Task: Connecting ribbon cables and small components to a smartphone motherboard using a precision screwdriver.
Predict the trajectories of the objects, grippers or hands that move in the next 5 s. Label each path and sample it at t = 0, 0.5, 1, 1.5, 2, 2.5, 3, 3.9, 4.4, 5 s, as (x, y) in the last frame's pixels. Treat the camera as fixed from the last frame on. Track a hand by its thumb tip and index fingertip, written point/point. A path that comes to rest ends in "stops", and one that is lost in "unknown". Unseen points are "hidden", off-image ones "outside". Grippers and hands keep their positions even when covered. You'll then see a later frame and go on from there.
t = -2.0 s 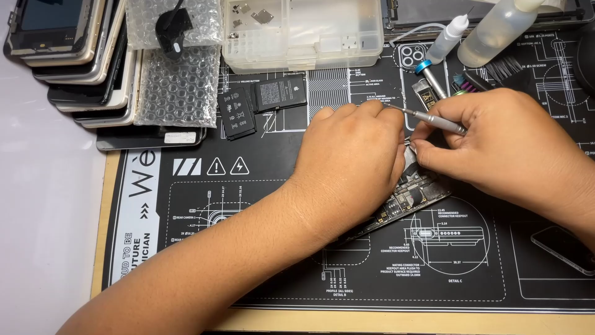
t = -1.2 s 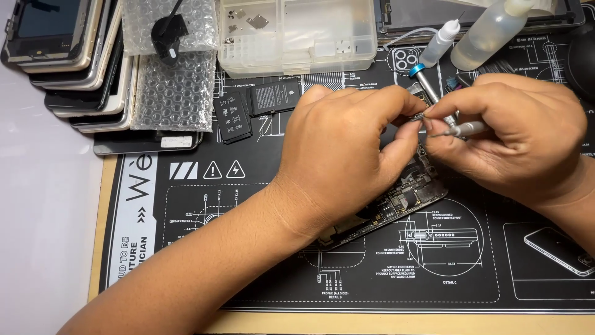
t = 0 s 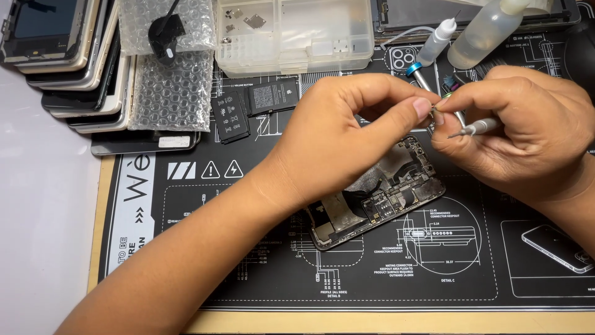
silver precision screwdriver with red cap: (483, 127) (489, 128) (476, 134) (444, 151) (439, 155) (433, 165) (446, 139) (421, 159) (440, 142) (450, 128)
tiny metal phone component: (433, 111) (436, 108) (426, 115) (409, 134) (405, 144) (402, 149) (411, 127) (397, 141) (406, 129) (411, 115)
left hand: (426, 104)/(435, 112) (428, 112)/(429, 109) (419, 108)/(414, 119) (397, 137)/(398, 143) (394, 143)/(393, 154) (388, 158)/(389, 159) (406, 124)/(401, 133) (384, 138)/(380, 153) (395, 127)/(395, 138) (398, 121)/(398, 122)
right hand: (433, 111)/(450, 102) (437, 112)/(450, 101) (434, 112)/(442, 106) (418, 135)/(420, 126) (422, 142)/(421, 141) (418, 145)/(415, 142) (427, 126)/(424, 122) (413, 145)/(411, 134) (421, 134)/(419, 125) (425, 118)/(424, 111)

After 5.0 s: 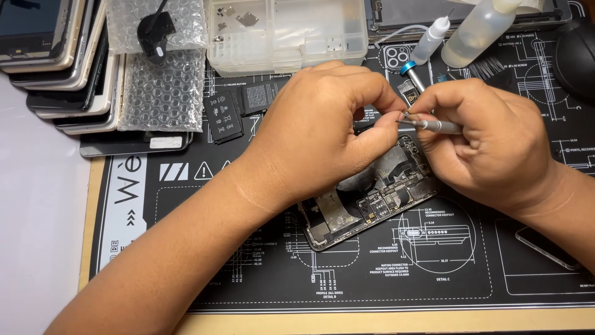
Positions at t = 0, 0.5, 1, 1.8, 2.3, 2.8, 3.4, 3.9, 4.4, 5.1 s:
opened smartphone chassis: (366, 189) (366, 189) (366, 189) (366, 189) (366, 189) (366, 189) (374, 191) (373, 197) stops
silver precision screwdriver with red cap: (444, 127) (446, 128) (443, 128) (440, 112) (439, 125) (437, 125) (432, 117) (432, 123) stops
tiny metal phone component: (405, 114) (412, 113) (408, 115) hidden hidden (399, 144) (396, 141) (396, 150) stops
left hand: (393, 120)/(393, 121) (398, 122)/(396, 117) (399, 118)/(369, 131) (380, 158)/(377, 157) (383, 157)/(382, 162) (388, 144)/(384, 155) (383, 145)/(387, 152) (374, 151)/(383, 160) (380, 151)/(382, 160) (380, 152)/(379, 154)
right hand: (420, 116)/(419, 109) (426, 121)/(425, 106) (424, 119)/(420, 111) (419, 121)/(433, 135) (411, 133)/(446, 160) (402, 157)/(409, 155) (401, 146)/(413, 148) (401, 151)/(415, 160) stops

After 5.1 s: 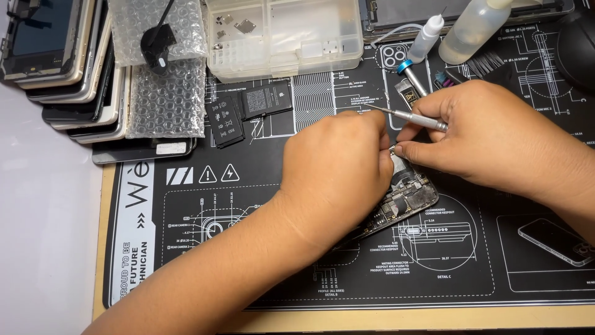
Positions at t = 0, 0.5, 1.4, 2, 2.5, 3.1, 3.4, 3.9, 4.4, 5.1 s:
opened smartphone chassis: (373, 197) (374, 199) (371, 197) (372, 196) (369, 200) (370, 196) (383, 176) (383, 170) (384, 169) (394, 169)
silver precision screwdriver with red cap: (427, 122) (420, 121) (423, 119) (422, 120) (421, 125) (437, 125) (446, 117) (442, 103) (441, 104) (444, 99)
tiny metal phone component: (392, 150) (392, 150) (391, 150) (391, 150) (390, 156) (396, 145) (402, 121) (400, 113) (404, 109) hidden
left hand: (376, 151)/(376, 154) (399, 136)/(378, 143) (369, 144)/(374, 149) (371, 156)/(381, 151) (375, 161)/(377, 158) (392, 154)/(390, 146) (391, 138)/(399, 127) (389, 103)/(403, 108) (399, 119)/(398, 112) (403, 120)/(413, 111)
right hand: (401, 150)/(412, 156) (407, 151)/(408, 155) (398, 151)/(414, 155) (398, 150)/(415, 154) (400, 154)/(407, 159) (401, 147)/(403, 144) (409, 124)/(417, 138) (412, 110)/(416, 130) (411, 110)/(414, 129) (410, 116)/(412, 126)

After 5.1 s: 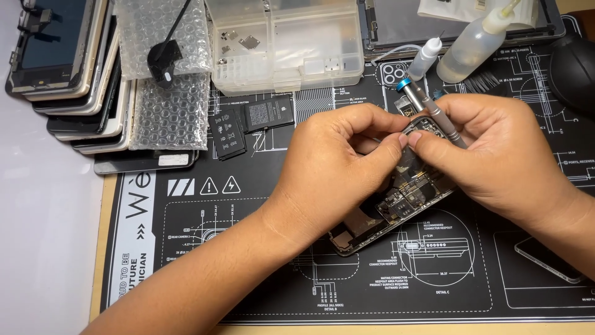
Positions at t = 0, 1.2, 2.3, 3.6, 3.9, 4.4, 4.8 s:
opened smartphone chassis: (392, 186) (409, 187) (412, 188) (297, 173) (272, 174) (297, 246) (304, 266)
silver precision screwdriver with red cap: (441, 119) (476, 115) (482, 118) (447, 85) (448, 125) (432, 92) (410, 94)
left hand: (402, 140)/(411, 131) (422, 148)/(428, 131) (419, 153)/(435, 125) (340, 113)/(342, 102) (319, 124)/(323, 116) (353, 216)/(361, 217) (358, 239)/(367, 240)
right hand: (408, 134)/(409, 144) (431, 134)/(438, 142) (435, 136)/(449, 154) (444, 107)/(466, 89) (421, 128)/(416, 98) (415, 94)/(396, 85) (403, 95)/(381, 89)

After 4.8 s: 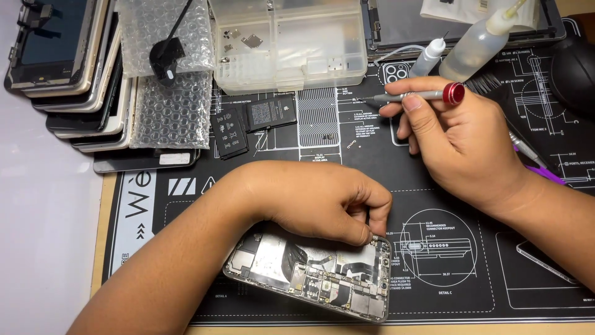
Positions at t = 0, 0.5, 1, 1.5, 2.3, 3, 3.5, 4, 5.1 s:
opened smartphone chassis: (310, 268) (309, 268) (308, 267) (309, 266) (309, 266) (308, 267) (308, 267) (316, 223) (353, 153)
silver precision screwdriver with red cap: (416, 96) (425, 89) (433, 84) (438, 81) (446, 99) (440, 102) (440, 100) (486, 119) (436, 131)
left hand: (364, 241)/(372, 242) (360, 240)/(372, 242) (360, 239)/(372, 241) (360, 236)/(371, 240) (358, 236)/(370, 242) (358, 237)/(370, 241) (359, 235)/(370, 241) (358, 179)/(365, 180) (350, 98)/(354, 100)
right hand: (410, 97)/(387, 91) (418, 89)/(394, 83) (427, 80)/(404, 82) (429, 76)/(409, 79) (453, 84)/(424, 105) (442, 87)/(418, 110) (443, 86)/(418, 109) (483, 113)/(457, 103) (427, 127)/(427, 116)

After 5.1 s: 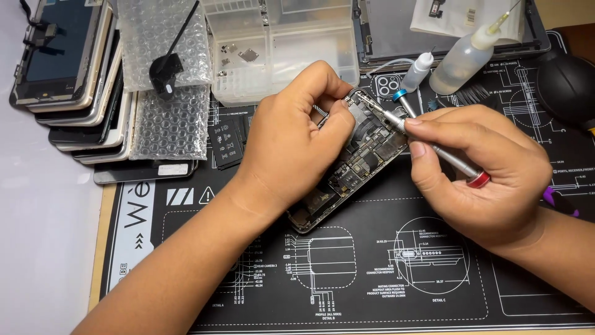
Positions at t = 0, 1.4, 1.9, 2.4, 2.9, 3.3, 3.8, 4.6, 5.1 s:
opened smartphone chassis: (344, 163) (348, 162) (350, 164) (352, 171) stops
left hand: (340, 111)/(344, 112) (343, 113)/(348, 113) (342, 112)/(347, 110) (345, 119)/(351, 115) (345, 118)/(353, 116) (346, 122)/(353, 120) (347, 121)/(355, 122) (344, 116)/(351, 115) (342, 118)/(347, 117)
right hand: (415, 138)/(414, 128) (417, 138)/(415, 129) (413, 132)/(412, 120) (415, 140)/(433, 125) (424, 146)/(426, 123) (403, 153)/(432, 124) (415, 144)/(426, 128) (423, 144)/(424, 122) (422, 148)/(413, 127)

